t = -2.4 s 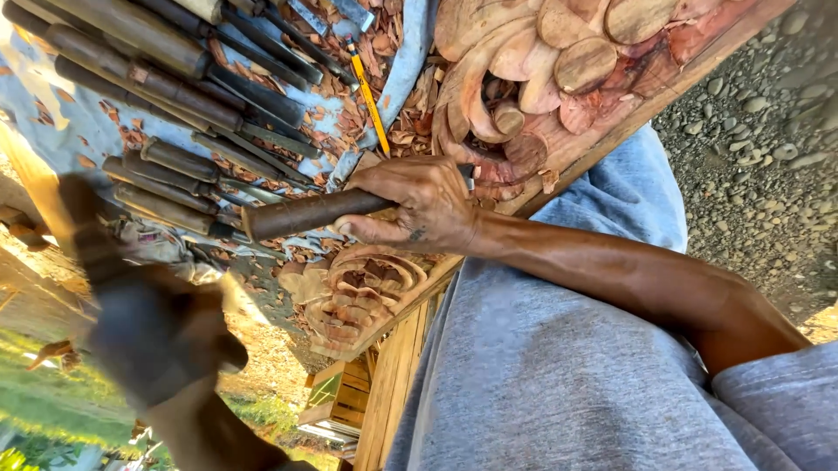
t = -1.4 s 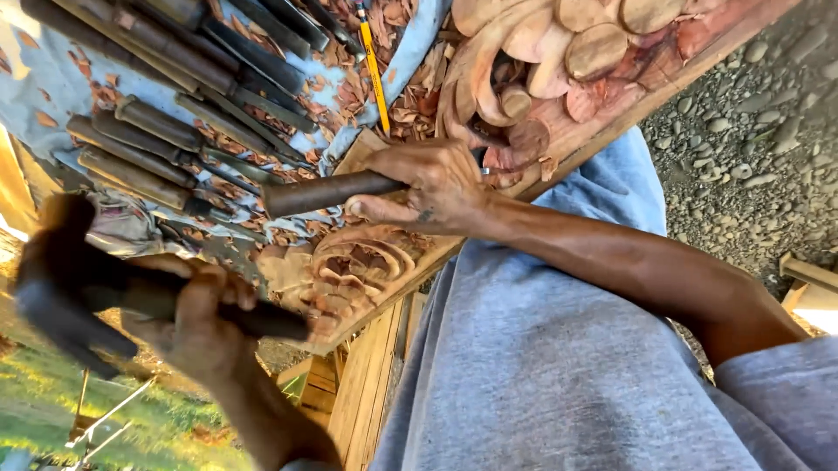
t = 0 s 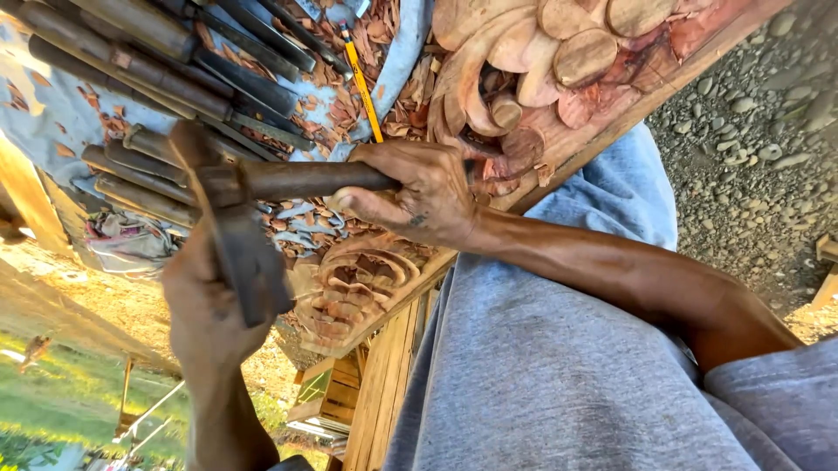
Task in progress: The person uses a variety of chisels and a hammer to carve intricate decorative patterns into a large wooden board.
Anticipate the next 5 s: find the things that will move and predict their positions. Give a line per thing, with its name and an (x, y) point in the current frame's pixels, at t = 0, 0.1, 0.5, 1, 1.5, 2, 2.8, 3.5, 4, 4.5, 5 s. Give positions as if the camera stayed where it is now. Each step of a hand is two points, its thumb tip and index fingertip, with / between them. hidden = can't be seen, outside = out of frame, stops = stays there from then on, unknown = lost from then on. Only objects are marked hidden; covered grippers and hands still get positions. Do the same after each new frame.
claw hammer: (236, 242) (215, 237) (163, 248) (178, 261) (241, 268) (300, 274) (121, 283) (222, 219) (120, 260) (182, 212) (237, 236)
dark-handled carving chisel: (356, 175) (353, 177) (353, 173) (353, 176) (360, 182) (378, 208) (345, 168) (344, 160) (349, 178) (342, 156) (346, 176)
left hand: (275, 255)/(263, 260) (250, 255)/(236, 237) (235, 254)/(229, 243) (235, 258)/(220, 245) (262, 274)/(256, 254) (325, 293)/(325, 283) (210, 269)/(170, 260) (253, 244)/(232, 222) (191, 256)/(124, 211) (229, 243)/(214, 206) (277, 260)/(260, 262)
right hand: (344, 199)/(345, 173) (344, 194)/(349, 165) (342, 189)/(348, 161) (340, 199)/(354, 166) (347, 203)/(360, 166) (360, 230)/(387, 208) (335, 183)/(336, 159) (333, 178)/(336, 151) (345, 187)/(345, 163) (337, 173)/(340, 139) (339, 188)/(341, 149)

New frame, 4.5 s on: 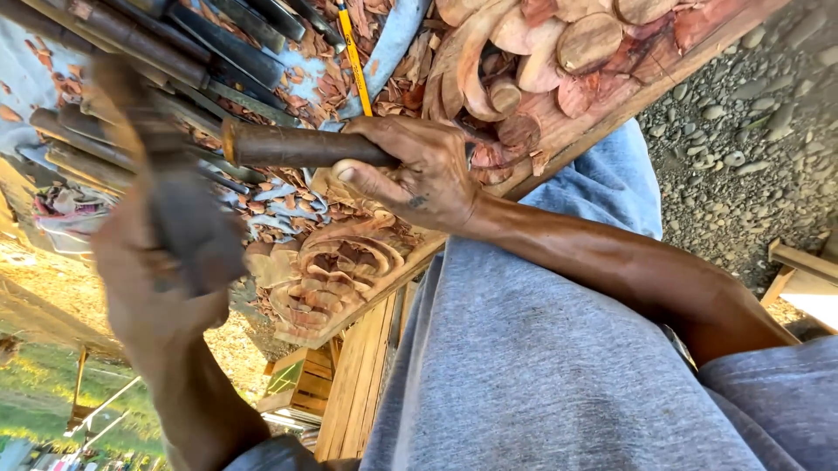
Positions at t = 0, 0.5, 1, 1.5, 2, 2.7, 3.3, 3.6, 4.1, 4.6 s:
claw hammer: (177, 203) (227, 230) (247, 250) (194, 298) (218, 312) (200, 274) (266, 256) (274, 271) (304, 293) (265, 345)
dark-handled carving chisel: (348, 149) (349, 170) (346, 182) (350, 194) (351, 200) (336, 177) (344, 188) (350, 200) (352, 213) (379, 237)
left hand: (226, 237)/(212, 198) (269, 256)/(252, 258) (301, 264)/(290, 256) (250, 280)/(250, 283) (269, 299)/(251, 295) (261, 274)/(218, 253) (310, 265)/(297, 275) (316, 286)/(311, 285) (347, 299)/(330, 290) (307, 330)/(290, 328)
right hand: (344, 167)/(346, 131) (342, 183)/(345, 142) (335, 208)/(345, 168) (339, 216)/(346, 175) (340, 229)/(352, 194) (330, 191)/(334, 166) (334, 201)/(340, 168) (339, 212)/(345, 180) (341, 231)/(342, 197) (364, 239)/(376, 221)

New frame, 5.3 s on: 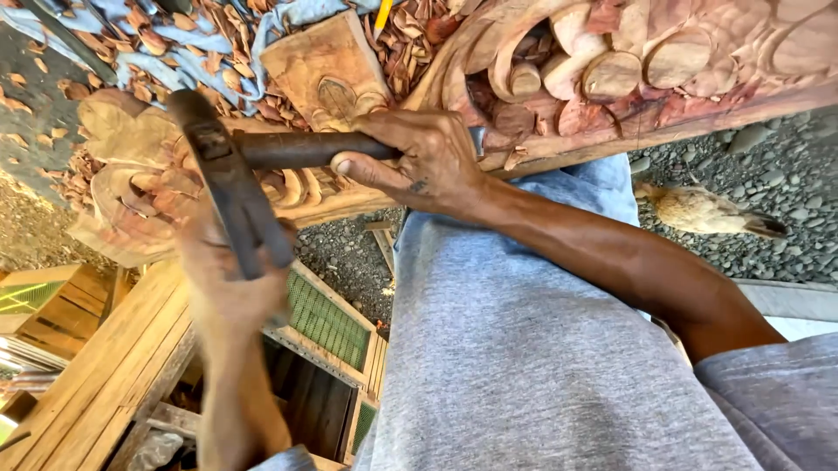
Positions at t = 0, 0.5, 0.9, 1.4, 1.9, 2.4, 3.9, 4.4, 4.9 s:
claw hammer: (236, 203) (238, 234) (232, 260) (295, 289) (268, 196) stops
dark-handled carving chisel: (356, 147) (359, 164) (362, 172) (392, 243) (519, 202) (402, 286) (395, 218) (390, 204) (391, 205)
left hand: (274, 244)/(265, 236) (295, 246)/(265, 219) (287, 265)/(272, 254) (333, 301)/(327, 293) (282, 217)/(244, 214) (368, 339)/(388, 309) (354, 263)/(371, 237) (350, 230)/(370, 197) (346, 237)/(358, 210)
right hand: (342, 165)/(355, 124) (348, 181)/(356, 140) (356, 195)/(353, 147) (384, 262)/(400, 222) (497, 238)/(503, 152) (406, 313)/(402, 251) (388, 246)/(404, 189) (391, 244)/(403, 184) (389, 244)/(410, 188)

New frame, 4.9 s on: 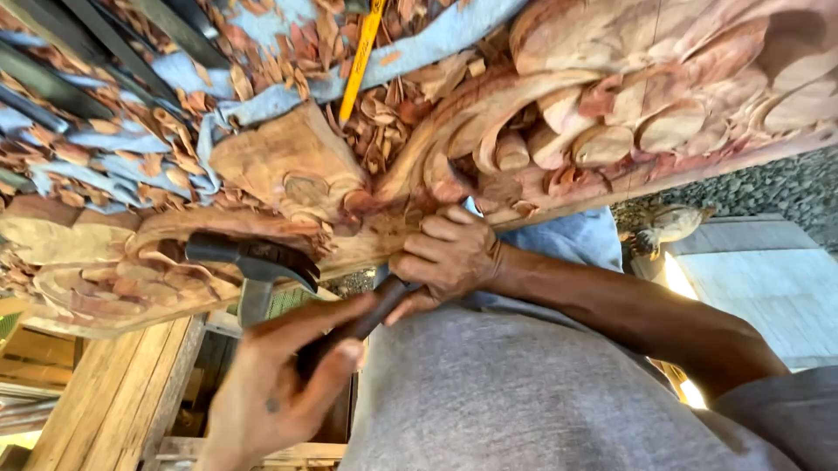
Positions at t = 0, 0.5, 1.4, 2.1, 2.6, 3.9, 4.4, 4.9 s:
dark-handled carving chisel: (390, 290) (400, 288) (449, 333) (503, 317) (485, 310) (500, 311) (483, 303) (459, 298)
left hand: (349, 343)/(356, 301) (274, 358)/(307, 365) (448, 382)/(438, 339) (511, 352)/(496, 325) (484, 340)/(477, 313) (512, 343)/(494, 313) (494, 329)/(483, 302) (440, 361)/(436, 369)
right hand: (391, 328)/(407, 267) (392, 315)/(421, 269) (465, 377)/(439, 313) (535, 343)/(493, 295) (503, 332)/(482, 287) (514, 325)/(485, 291) (497, 335)/(475, 280) (474, 334)/(462, 276)

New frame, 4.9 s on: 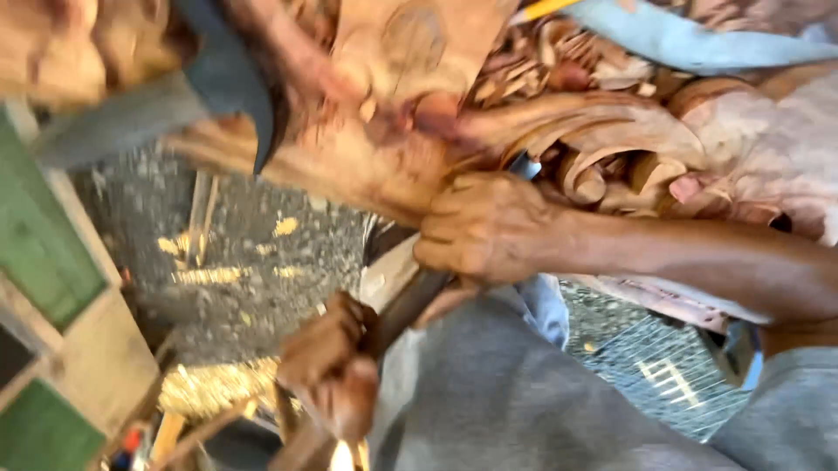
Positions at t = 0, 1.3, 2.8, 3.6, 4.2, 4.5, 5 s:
dark-handled carving chisel: (429, 281) (449, 307) (422, 290) (432, 248) (424, 250) (443, 287) (448, 285)
left hand: (363, 351)/(351, 361) (429, 353)/(424, 312) (365, 391)/(351, 375) (279, 365)/(283, 356) (361, 303)/(343, 290) (433, 343)/(416, 289) (432, 321)/(429, 290)
right hand: (426, 331)/(450, 258) (455, 336)/(461, 271) (431, 320)/(458, 248) (421, 300)/(459, 229) (414, 295)/(449, 224) (449, 328)/(458, 252) (462, 324)/(469, 252)

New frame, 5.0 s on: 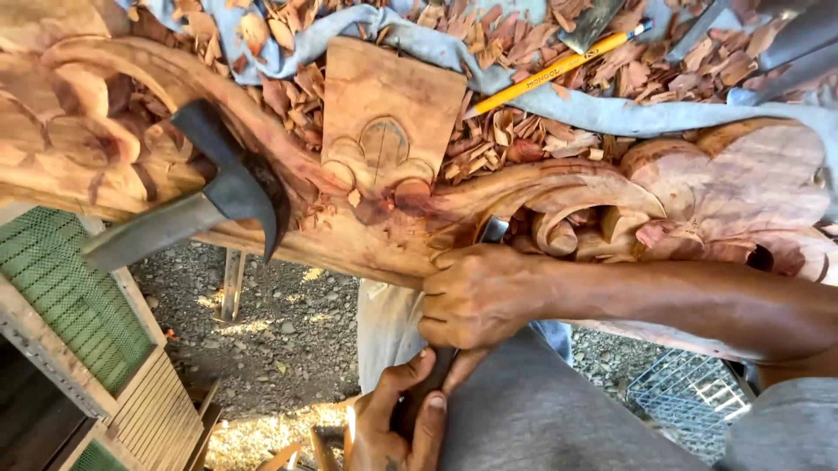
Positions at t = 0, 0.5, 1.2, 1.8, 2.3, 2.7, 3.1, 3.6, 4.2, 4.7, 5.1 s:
dark-handled carving chisel: (443, 356) (432, 334) (427, 356) (445, 355) (433, 318) (458, 404) (489, 374) (497, 377) (484, 374) (475, 369) (488, 386)
left hand: (431, 390)/(427, 361) (403, 370)/(410, 332) (408, 388)/(408, 357) (427, 394)/(421, 355) (396, 362)/(412, 312) (415, 467)/(441, 424) (494, 420)/(483, 382) (494, 421)/(483, 385) (485, 419)/(479, 382) (452, 386)/(450, 355) (476, 420)/(467, 385)
right hand: (457, 391)/(457, 325) (428, 366)/(449, 297) (439, 388)/(453, 312) (449, 389)/(461, 317) (419, 361)/(451, 294) (456, 432)/(456, 358) (509, 417)/(489, 360) (516, 414)/(499, 360) (493, 409)/(481, 342) (479, 413)/(486, 341) (487, 396)/(492, 351)

